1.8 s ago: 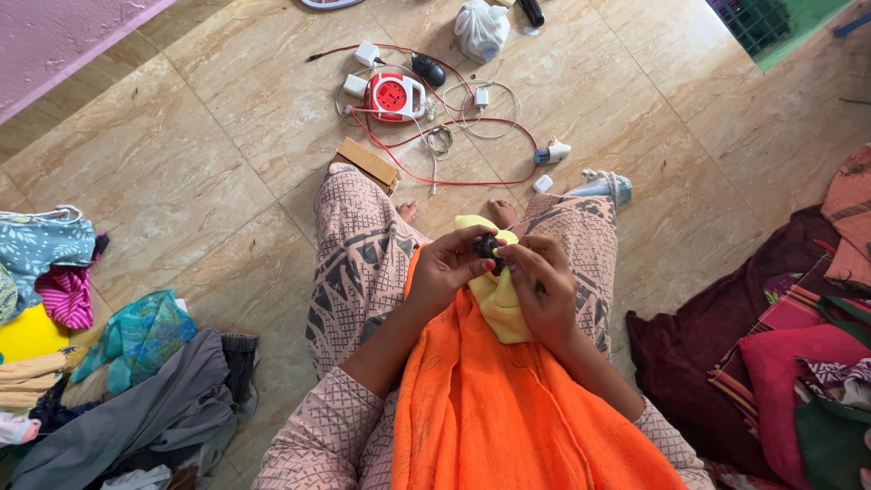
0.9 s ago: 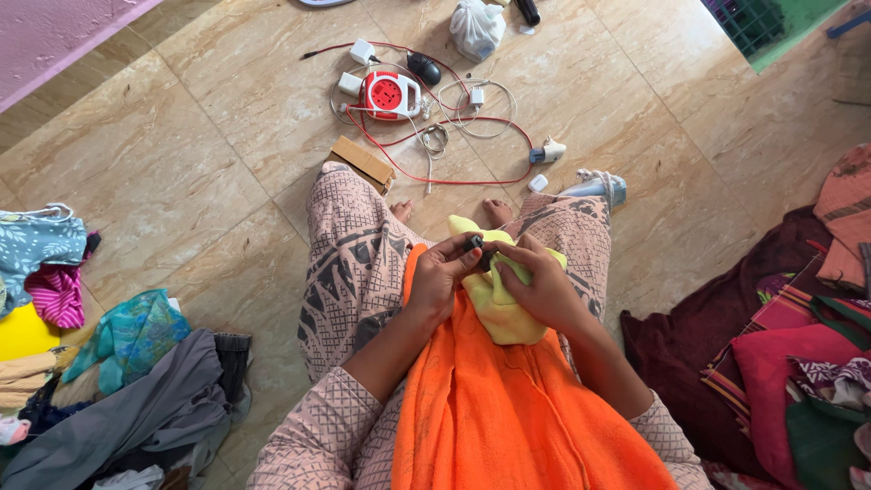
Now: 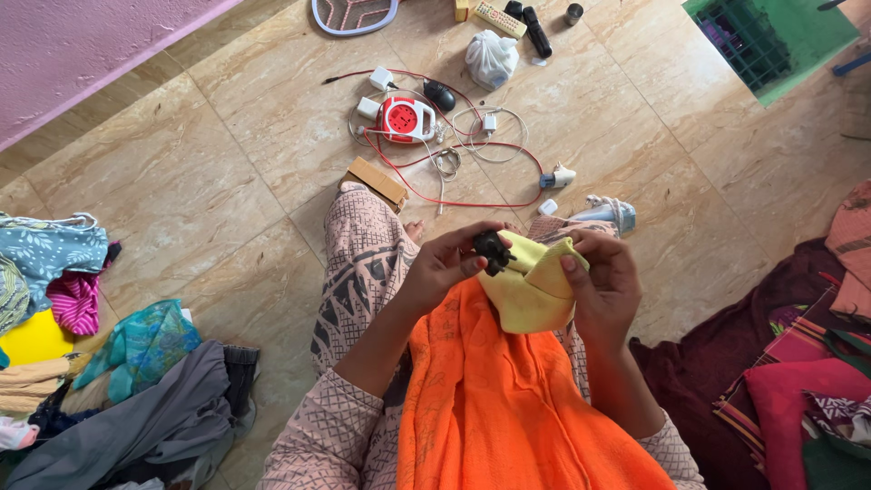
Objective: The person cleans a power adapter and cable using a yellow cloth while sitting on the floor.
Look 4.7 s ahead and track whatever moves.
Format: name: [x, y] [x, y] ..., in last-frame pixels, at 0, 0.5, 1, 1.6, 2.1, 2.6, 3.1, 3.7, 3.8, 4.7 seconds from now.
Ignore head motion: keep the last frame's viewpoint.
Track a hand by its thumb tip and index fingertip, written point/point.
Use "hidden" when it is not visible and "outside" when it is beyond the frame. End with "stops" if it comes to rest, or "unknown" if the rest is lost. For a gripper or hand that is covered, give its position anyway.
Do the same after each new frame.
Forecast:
yellow cloth: [531, 286] [509, 303] [498, 302] [501, 307] [511, 297] [493, 302] [488, 304] [497, 302] [501, 300] [512, 241]
left hand: [483, 259]/[496, 225] [496, 279]/[502, 242] [486, 271]/[489, 238] [488, 280]/[494, 247] [489, 277]/[498, 244] [487, 273]/[493, 240] [490, 273]/[495, 244] [498, 268]/[501, 235] [492, 263]/[493, 230] [475, 249]/[496, 234]
right hand: [568, 258]/[580, 246] [520, 267]/[520, 252] [501, 265]/[505, 259] [502, 265]/[504, 262] [542, 248]/[523, 251] [513, 271]/[513, 260] [505, 273]/[505, 270] [539, 262]/[517, 258] [550, 260]/[528, 259] [504, 264]/[498, 244]

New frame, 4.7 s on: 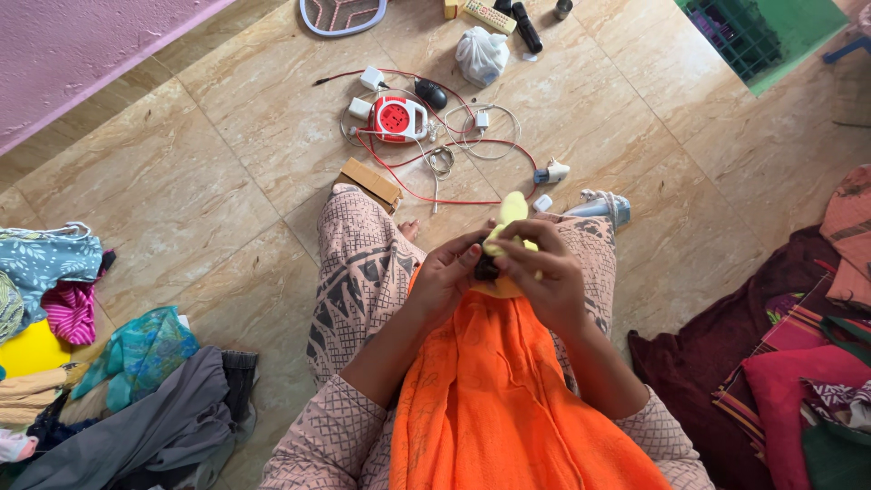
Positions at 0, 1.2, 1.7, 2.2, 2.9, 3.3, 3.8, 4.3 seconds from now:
black power adapter: [486, 265] [479, 258] [489, 256] [477, 254] [496, 267] [505, 287] [499, 270] [495, 264]
yellow cloth: [508, 238] [496, 266] [494, 277] [519, 274] [512, 291] [521, 294] [513, 294] [506, 289]
left hand: [471, 248]/[492, 232] [472, 241]/[483, 230] [479, 244]/[488, 229] [485, 262]/[476, 222] [508, 288]/[498, 245] [508, 309]/[513, 267] [510, 296]/[507, 253] [509, 288]/[490, 245]
right hand: [500, 262]/[494, 241] [502, 261]/[488, 248] [507, 255]/[506, 245] [548, 243]/[549, 232] [530, 263]/[532, 248] [529, 274]/[524, 263] [535, 265]/[534, 253] [536, 280]/[541, 272]

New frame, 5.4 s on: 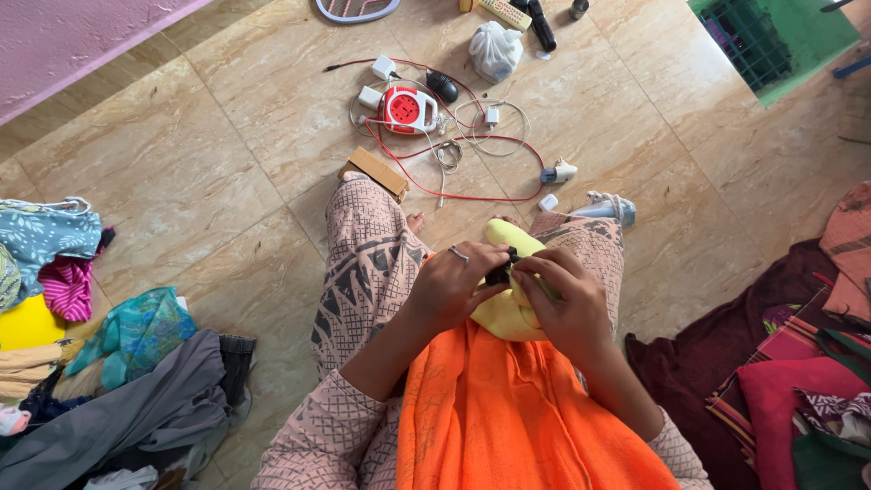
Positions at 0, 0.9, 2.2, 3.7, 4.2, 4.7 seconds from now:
black power adapter: [501, 268] [507, 264] [508, 248] [493, 253] [502, 257] [507, 270]
left hand: [509, 284]/[503, 253] [507, 269]/[507, 243] [499, 267]/[504, 243] [491, 271]/[486, 231] [491, 274]/[505, 236] [496, 282]/[517, 246]
right hand: [520, 277]/[522, 264] [517, 271]/[523, 265] [514, 271]/[512, 254] [543, 256]/[548, 251] [537, 261]/[538, 252] [531, 275]/[531, 263]

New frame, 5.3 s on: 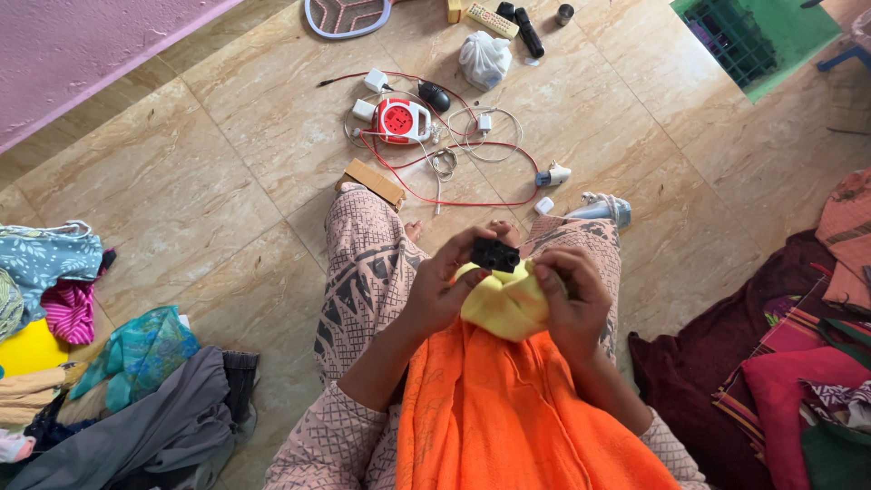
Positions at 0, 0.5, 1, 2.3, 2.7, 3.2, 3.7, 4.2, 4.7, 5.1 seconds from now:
black power adapter: [495, 255] [505, 261] [506, 259] [492, 243] [479, 232] [517, 245] [570, 238] [616, 279] [554, 276] [548, 269]
yellow cloth: [506, 299] [505, 301] [511, 296] [514, 274] [503, 289] [526, 294] [533, 282] [511, 202] [517, 200] [496, 210]
left hand: [484, 272]/[488, 231] [497, 279]/[493, 244] [499, 275]/[505, 245] [475, 245]/[497, 238] [465, 240]/[492, 227] [515, 260]/[512, 230] [553, 311]/[547, 270] [506, 211]/[495, 196] [518, 212]/[511, 192] [502, 222]/[495, 205]
right hand: [540, 267]/[540, 262] [535, 262]/[534, 254] [531, 267]/[535, 258] [508, 255]/[518, 247] [506, 272]/[506, 264] [537, 249]/[530, 237] [591, 243]/[579, 238] [628, 285]/[625, 282] [551, 278]/[558, 281] [549, 274]/[550, 270]

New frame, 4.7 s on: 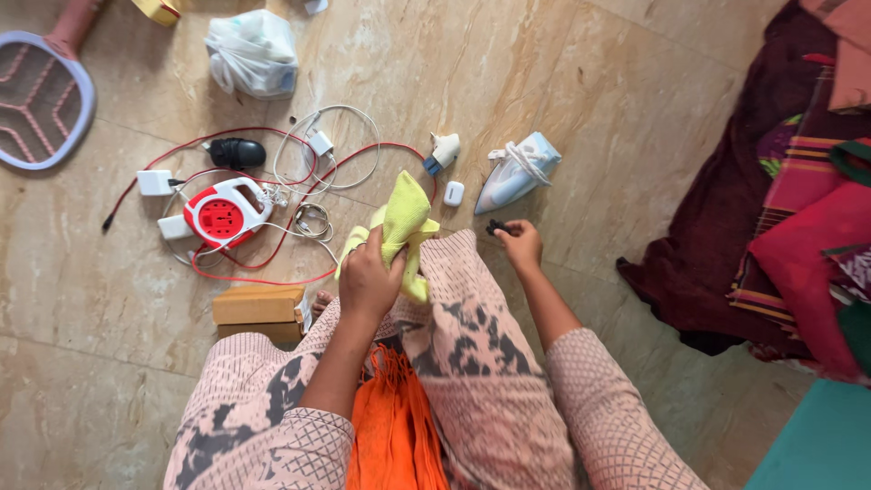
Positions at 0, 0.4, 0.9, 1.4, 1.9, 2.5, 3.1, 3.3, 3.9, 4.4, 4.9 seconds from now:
black power adapter: [498, 227] [490, 206] [489, 182] hidden hidden hidden hidden hidden hidden hidden hidden
yellow cloth: [395, 234] [384, 231] [378, 230] [376, 235] [373, 238] [360, 279] [397, 306] [396, 300] [420, 282] [426, 275] [429, 237]
coiled grey cable: [312, 220] [312, 220] [312, 220] [312, 220] [312, 220] [312, 220] [312, 220] [312, 220] [312, 220] [312, 220] [329, 232]
white and blue plug adapter: [441, 152] [441, 152] [450, 153] [496, 163] [501, 177] stops
white earbuds case: [453, 193] [453, 193] [453, 193] [453, 193] [441, 206] hidden hidden hidden hidden hidden [466, 219]
left hand: [404, 252]/[381, 225] [400, 245]/[379, 223] [394, 248]/[373, 229] [393, 251]/[372, 237] [393, 252]/[375, 241] [392, 298]/[365, 267] [430, 316]/[407, 288] [422, 316]/[403, 289] [423, 321]/[410, 300] [371, 304]/[364, 296] [330, 258]/[333, 256]
right hand: [497, 230]/[505, 225] [494, 209]/[494, 203] [459, 206]/[446, 183] [500, 206]/[495, 190] [454, 216]/[458, 204] [412, 258]/[417, 238] [433, 260]/[427, 261] [433, 263]/[438, 265] [463, 234]/[468, 228] [432, 234]/[439, 230] [379, 245]/[369, 236]

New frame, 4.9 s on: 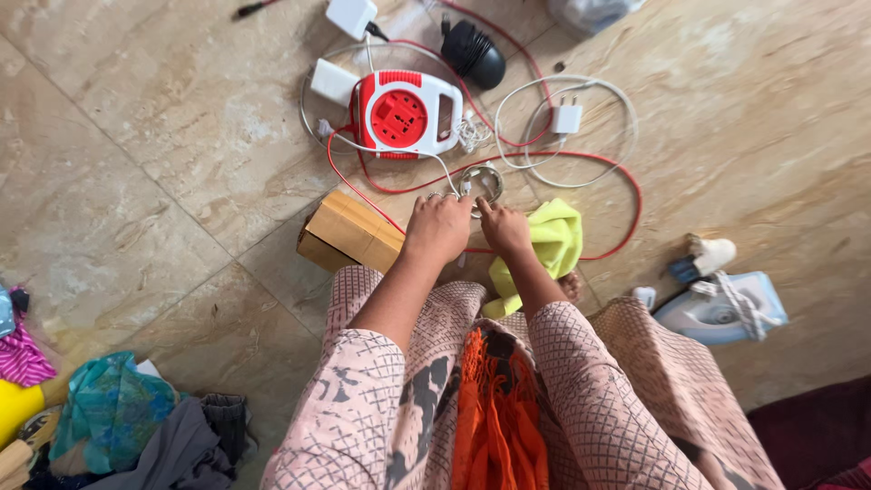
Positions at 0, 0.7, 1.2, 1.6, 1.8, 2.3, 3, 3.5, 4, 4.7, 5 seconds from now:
yellow cloth: [542, 250] [528, 271] outside outside outside outside outside outside outside outside outside
coiled grey cable: [480, 186] [509, 227] outside outside outside outside outside outside outside outside outside
left hand: [459, 213]/[459, 210] [483, 254]/[491, 218] outside outside outside outside outside outside outside outside outside
right hand: [486, 218]/[482, 201] [530, 233]/[533, 219] outside outside outside outside outside outside outside outside outside

